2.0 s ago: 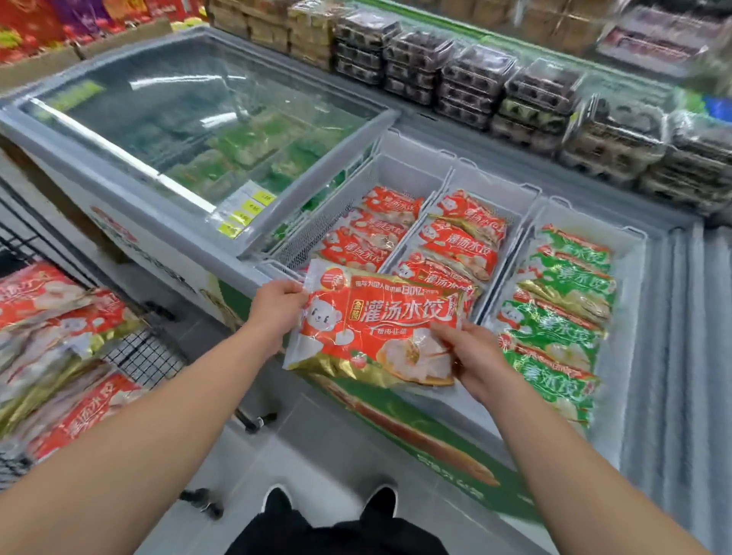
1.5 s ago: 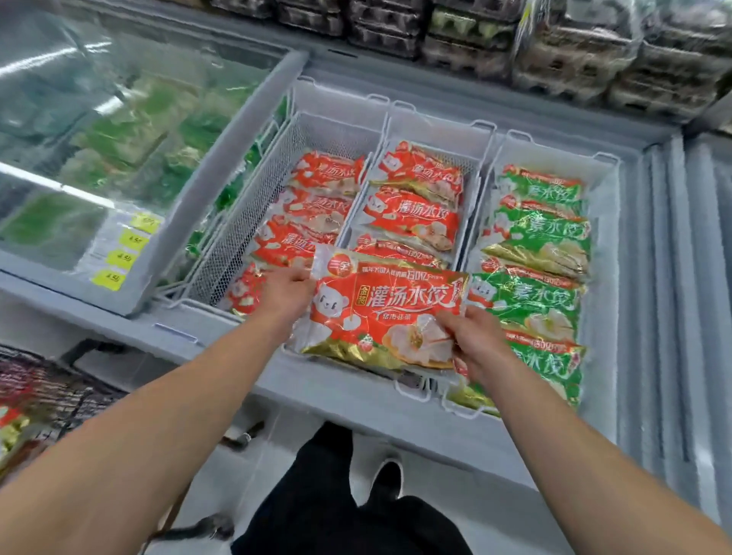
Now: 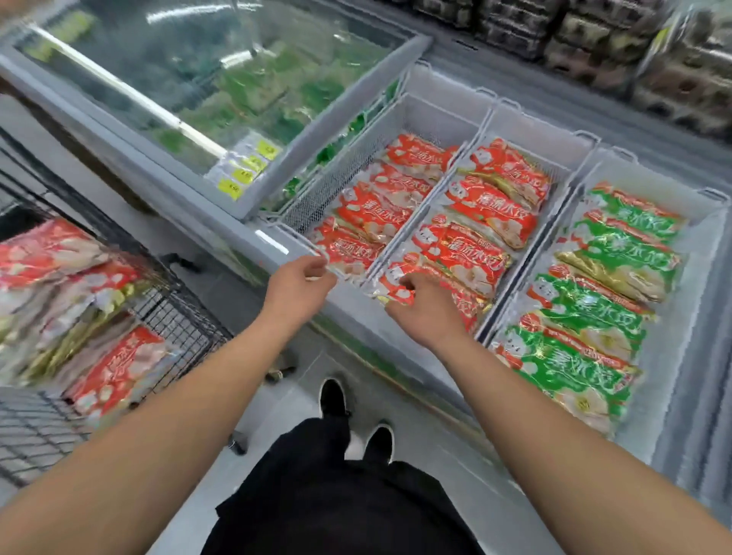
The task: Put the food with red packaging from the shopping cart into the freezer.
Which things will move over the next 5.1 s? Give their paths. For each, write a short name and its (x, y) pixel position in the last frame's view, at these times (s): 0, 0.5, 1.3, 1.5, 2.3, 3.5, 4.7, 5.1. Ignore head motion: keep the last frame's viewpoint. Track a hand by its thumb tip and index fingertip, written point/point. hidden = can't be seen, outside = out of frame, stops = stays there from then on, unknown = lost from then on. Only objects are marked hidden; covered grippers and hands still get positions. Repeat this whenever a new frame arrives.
red dumpling bag with clear edge: (118, 370) (118, 370) (118, 370) (118, 370) (116, 372) (99, 365) (391, 318) (456, 283)
left hand: (333, 273)/(327, 262) (94, 387)/(90, 375) outside outside (140, 390)/(108, 387) (54, 402)/(56, 406) (323, 299)/(322, 306) (397, 253)/(398, 257)
right hand: (388, 303)/(400, 279) (188, 365)/(197, 332) (58, 404)/(74, 377) (81, 381)/(96, 361) (135, 359)/(154, 350) (124, 337)/(122, 336) (457, 321)/(455, 318) (511, 296)/(505, 292)

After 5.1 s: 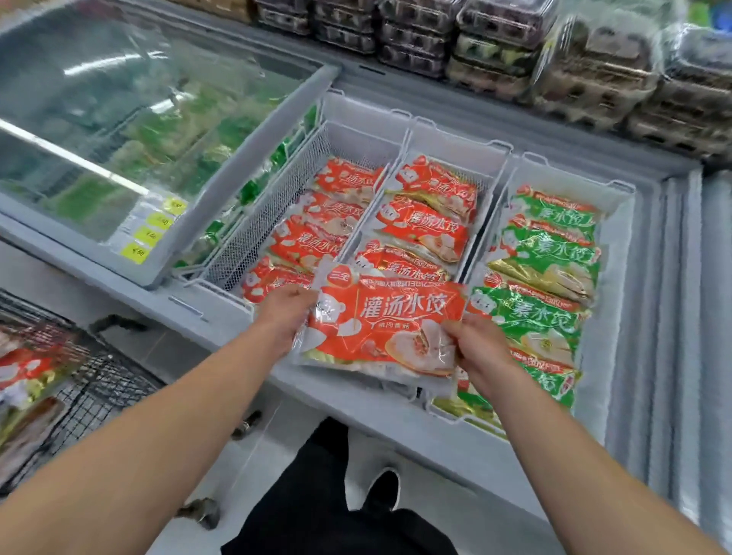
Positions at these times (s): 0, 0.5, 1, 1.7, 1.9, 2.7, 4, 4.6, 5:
red dumpling bag with clear edge: (383, 322) (404, 271) stops
black wire shopping cart: (57, 395) (57, 395) (57, 395) (57, 395) (57, 395) (24, 417) outside outside outside
left hand: (320, 298)/(321, 303) (358, 230)/(354, 240) (366, 247)/(357, 239) (231, 306)/(229, 293) (149, 359)/(150, 347) (59, 550)/(62, 538) outside outside outside
right hand: (439, 328)/(432, 324) (433, 265)/(438, 265) (411, 261)/(432, 255) (289, 309)/(295, 285) (214, 342)/(216, 316) (114, 468)/(116, 469) (31, 395)/(27, 394) outside outside

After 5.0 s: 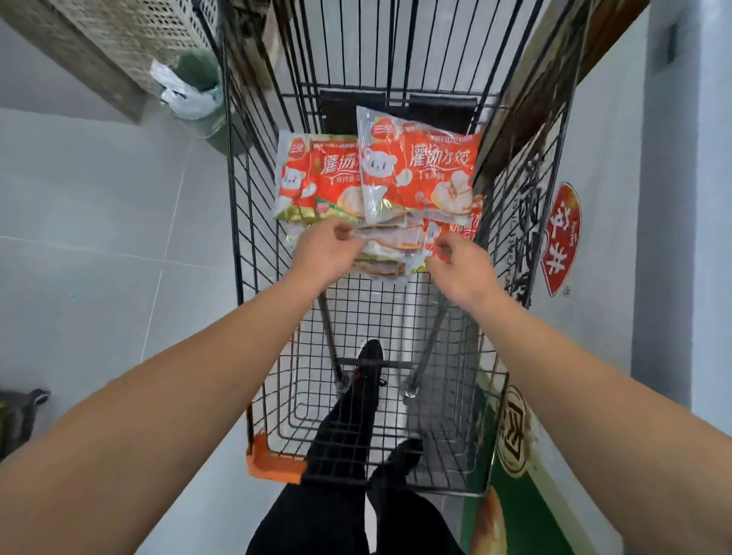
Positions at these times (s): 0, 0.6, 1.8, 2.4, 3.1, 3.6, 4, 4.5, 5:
red dumpling bag with clear edge: (419, 168) (403, 178) (613, 539) outside outside outside outside stops
left hand: (361, 236)/(353, 226) (347, 178)/(352, 179) (565, 508)/(569, 518) outside outside outside outside outside (300, 547)/(312, 492)
right hand: (428, 256)/(437, 240) (449, 179)/(457, 179) outside outside outside outside outside outside outside

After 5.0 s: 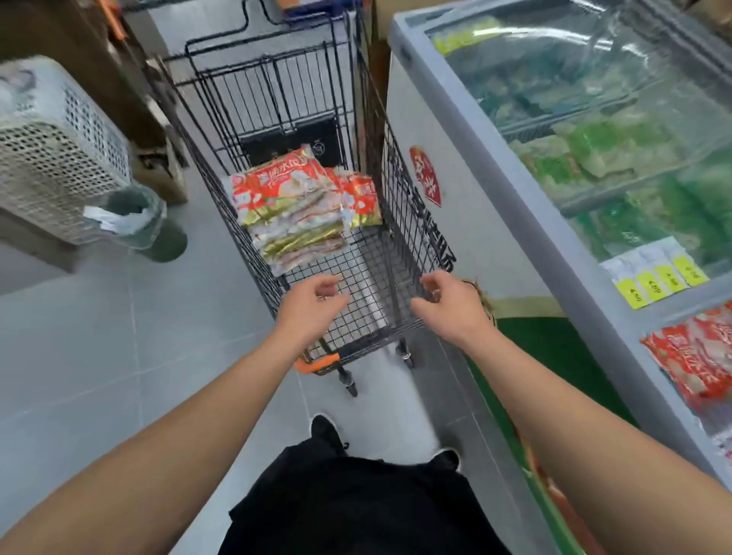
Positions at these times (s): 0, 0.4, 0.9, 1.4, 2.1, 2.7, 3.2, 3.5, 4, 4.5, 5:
red dumpling bag with gold edge: (280, 184) (280, 184) (280, 184) (278, 178) (307, 182) (328, 227) (420, 327) (558, 428) outside outside outside
left hand: (347, 292)/(341, 277) (286, 248)/(280, 240) (282, 201)/(280, 204) (273, 200)/(276, 207) (274, 197)/(274, 197) (280, 239)/(283, 240) (352, 297)/(351, 301) (481, 355)/(480, 358) (677, 446)/(687, 458) outside outside
right hand: (413, 298)/(422, 277) (355, 249)/(364, 237) (328, 188)/(333, 186) (316, 184)/(316, 180) (335, 177)/(335, 174) (372, 224)/(367, 218) (484, 349)/(479, 335) (624, 473)/(618, 456) outside outside outside

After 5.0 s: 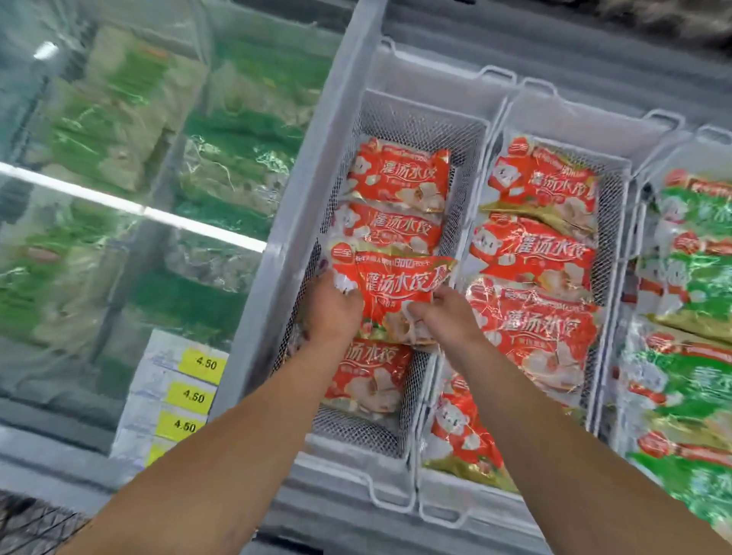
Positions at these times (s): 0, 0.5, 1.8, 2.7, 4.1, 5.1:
red dumpling bag with gold edge: (387, 292) (378, 278) (376, 301) stops
left hand: (356, 291)/(353, 288) (369, 294)/(363, 284) outside outside outside outside
right hand: (409, 308)/(410, 304) (415, 317)/(422, 298) outside outside outside outside

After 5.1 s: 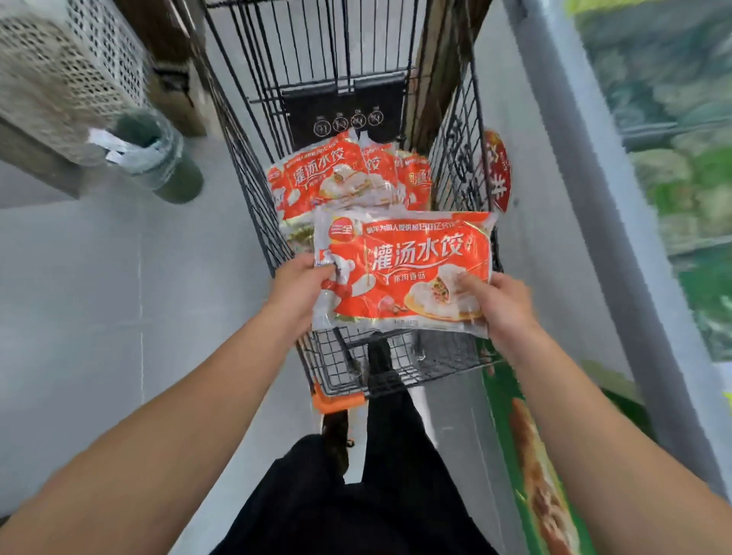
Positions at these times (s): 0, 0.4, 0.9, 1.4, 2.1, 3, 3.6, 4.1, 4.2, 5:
red dumpling bag with clear edge: (406, 270) (524, 423) outside outside outside outside outside outside outside hidden
left hand: (336, 274)/(344, 263) (463, 389)/(472, 397) outside outside outside outside outside outside/(592, 511) (527, 526)/(513, 466) (327, 274)/(316, 250)
right hand: (453, 279)/(455, 280) (593, 502)/(588, 496) outside outside outside outside outside outside outside/(601, 508) (406, 280)/(424, 253)

